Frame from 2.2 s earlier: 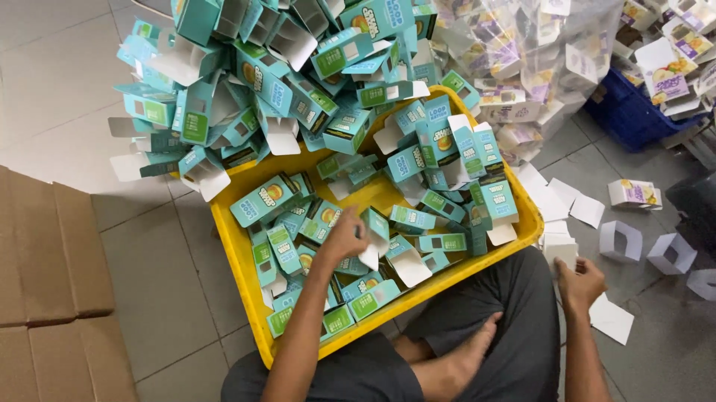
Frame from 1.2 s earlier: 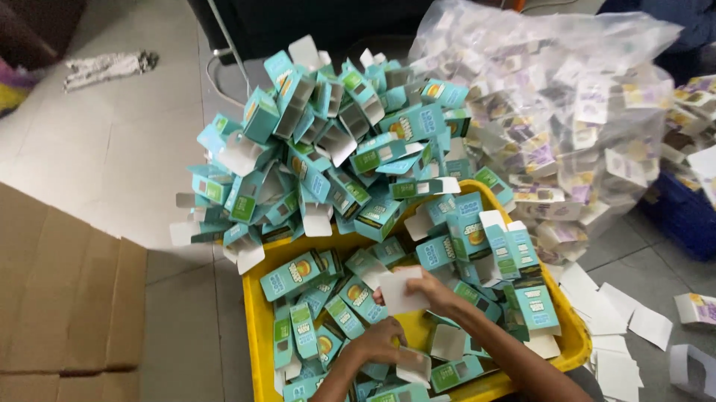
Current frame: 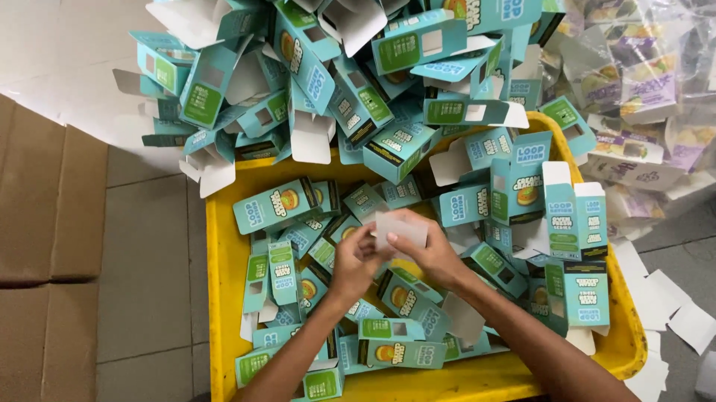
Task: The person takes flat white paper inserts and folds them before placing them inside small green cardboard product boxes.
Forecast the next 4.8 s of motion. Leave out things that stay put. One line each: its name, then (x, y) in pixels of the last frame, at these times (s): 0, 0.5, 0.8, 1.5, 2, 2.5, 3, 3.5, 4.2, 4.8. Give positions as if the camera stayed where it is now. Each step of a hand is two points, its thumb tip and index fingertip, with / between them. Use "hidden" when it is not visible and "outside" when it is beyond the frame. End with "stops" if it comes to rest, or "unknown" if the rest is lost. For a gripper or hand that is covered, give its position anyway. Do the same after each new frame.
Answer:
white paper insert: (399, 232) (381, 230) (379, 233) (400, 234) (392, 227) (408, 232) (406, 230) (412, 230) (457, 215) (411, 201)
teal-green cardboard product box: (401, 353) (401, 353) (401, 353) (401, 353) (401, 353) (401, 353) (401, 353) (401, 353) (435, 324) (452, 342)
left hand: (398, 245)/(386, 228) (383, 236)/(382, 234) (386, 235)/(384, 233) (390, 249)/(382, 238) (382, 243)/(371, 222) (392, 248)/(386, 225) (384, 240)/(380, 235) (398, 246)/(387, 227) (414, 312)/(402, 298) (444, 338)/(440, 296)
right hand: (393, 240)/(382, 220) (390, 228)/(392, 206) (391, 227)/(385, 219) (427, 233)/(424, 222) (414, 249)/(416, 237) (423, 252)/(423, 228) (419, 250)/(427, 223) (421, 247)/(424, 213) (441, 229)/(456, 202) (417, 223)/(427, 187)

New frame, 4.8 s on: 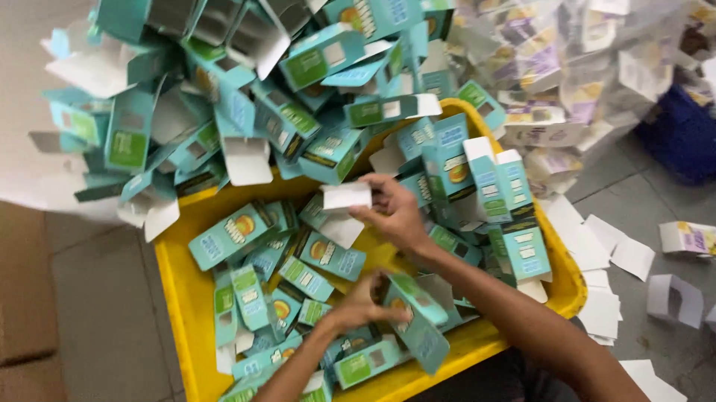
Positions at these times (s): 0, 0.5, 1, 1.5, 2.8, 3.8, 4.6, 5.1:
white paper insert: hidden hidden hidden hidden hidden (635, 303) (624, 312) (566, 251)
teal-green cardboard product box: (414, 318) (291, 216) (316, 223) (324, 223) outside hidden hidden hidden
left hand: (406, 316)/(400, 280) (275, 211)/(282, 213) (302, 213)/(311, 222) (307, 216)/(303, 215) (295, 228)/(299, 209) (362, 267)/(359, 246) (362, 275)/(367, 238) (340, 225)/(353, 215)
right hand: (356, 215)/(359, 181) (372, 193)/(373, 175) (340, 237)/(331, 228) (347, 226)/(349, 230) outside (620, 320)/(637, 313) (646, 327)/(661, 319) (575, 260)/(584, 254)

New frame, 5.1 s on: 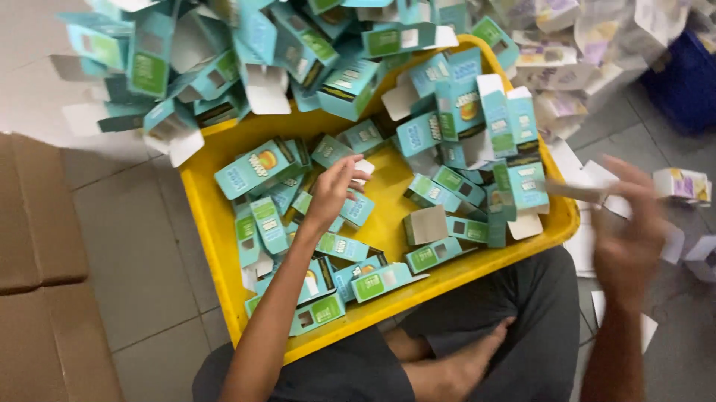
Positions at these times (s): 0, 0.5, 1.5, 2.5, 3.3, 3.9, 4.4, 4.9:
white paper insert: (576, 192) (348, 167) (328, 159) (331, 158) (344, 144) (368, 143) (371, 154) (360, 151)
teal-green cardboard product box: (332, 153) (332, 153) (332, 153) (332, 153) (332, 153) (332, 153) (332, 153) (345, 178)
left hand: (350, 168)/(363, 161) (348, 168)/(349, 140) (341, 166)/(334, 168) (331, 163)/(342, 169) (339, 161)/(335, 155) (346, 176)/(337, 158) (344, 195)/(342, 166) (341, 193)/(341, 165)
right hand: (585, 201)/(595, 194) (348, 159)/(339, 160) (344, 161)/(339, 156) (336, 162)/(337, 163) (344, 154)/(345, 125) (372, 157)/(370, 141) (377, 160)/(374, 146) (371, 160)/(365, 146)

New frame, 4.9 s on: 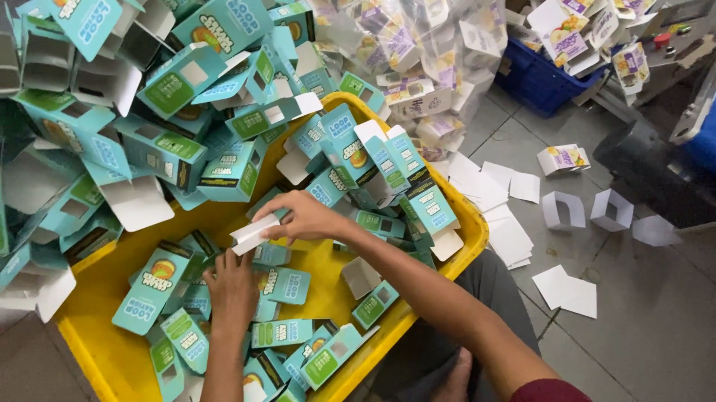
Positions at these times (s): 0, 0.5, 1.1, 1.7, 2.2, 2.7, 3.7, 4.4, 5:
white paper insert: (254, 233) (245, 231) (262, 208) (258, 222) hidden hidden hidden hidden hidden
teal-green cardboard product box: (263, 255) (264, 243) (241, 229) (258, 234) (252, 239) (256, 243) (269, 218) (260, 211) outside
left hand: (258, 275)/(248, 247) (235, 272)/(235, 255) (196, 259)/(211, 244) (224, 249)/(234, 243) (241, 244)/(236, 239) (247, 245)/(236, 239) (242, 247)/(229, 241) (230, 251)/(207, 238) (233, 263)/(215, 254)
right hand: (267, 238)/(258, 226) (259, 234)/(247, 212) (268, 204)/(264, 194) (260, 239)/(250, 216) (271, 229)/(267, 215) (279, 235)/(267, 230) (251, 250)/(254, 229) (225, 258)/(250, 258) (48, 17)/outside

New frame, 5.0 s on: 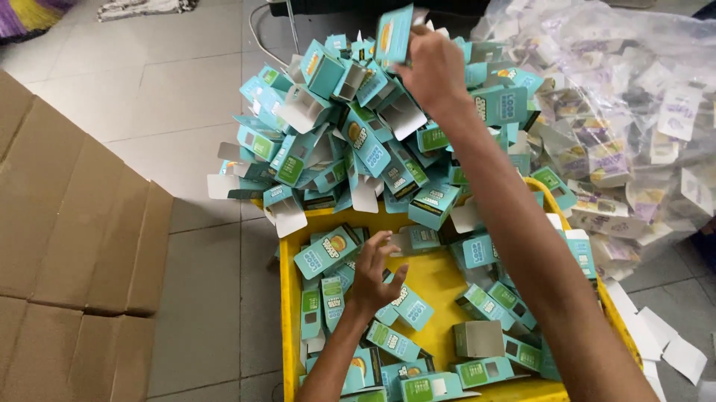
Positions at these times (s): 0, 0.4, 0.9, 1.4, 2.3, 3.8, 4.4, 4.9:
white paper insert: hidden hidden (653, 387) (651, 384) (459, 259) (444, 247) (455, 256) (456, 266)
teal-green cardboard product box: (408, 306) (408, 306) (408, 306) (408, 306) (421, 305) (441, 283) (455, 295) (457, 308)
left hand: (407, 263)/(399, 250) (402, 261)/(400, 260) (399, 288)/(390, 274) (392, 305)/(412, 274) (404, 312)/(417, 294) (443, 301)/(436, 273) (449, 314)/(446, 289) (445, 316)/(447, 293)
right hand: (399, 67)/(401, 36) (630, 273)/(637, 268) outside outside (467, 273)/(472, 226) (451, 258)/(460, 246) (451, 267)/(451, 266) (450, 274)/(451, 271)

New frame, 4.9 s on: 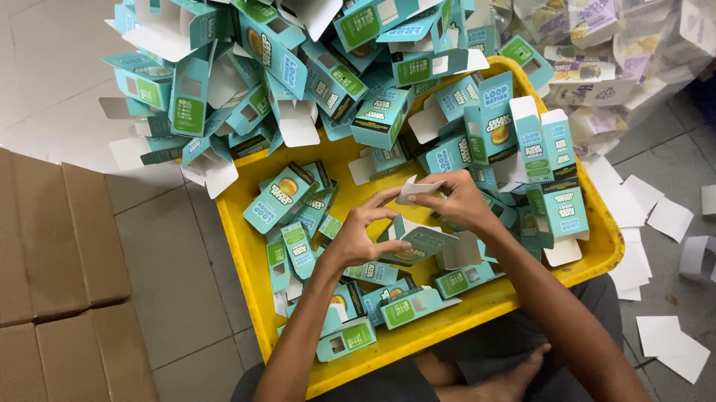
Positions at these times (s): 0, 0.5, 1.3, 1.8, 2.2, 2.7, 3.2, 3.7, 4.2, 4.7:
white paper insert: (417, 190) (406, 185) (393, 194) (414, 187) (404, 197) hidden hidden hidden hidden hidden
teal-green cardboard product box: (415, 241) (392, 212) (407, 225) (375, 216) (367, 226) (374, 225) (388, 226) (386, 227) (390, 157) outside
left hand: (409, 247)/(410, 221) (399, 225)/(394, 198) (408, 229)/(405, 208) (366, 196)/(382, 199) (371, 193)/(358, 224) (379, 199)/(361, 228) (392, 210)/(375, 234) (388, 210)/(380, 226) (291, 168)/(313, 165) (331, 175)/(332, 178)
right hand: (412, 200)/(413, 196) (401, 196)/(412, 157) (404, 205)/(393, 184) (423, 183)/(415, 165) (421, 198)/(418, 184) (407, 219)/(391, 212) (413, 233)/(423, 234) (427, 246)/(427, 251) (377, 192)/(394, 174) outside

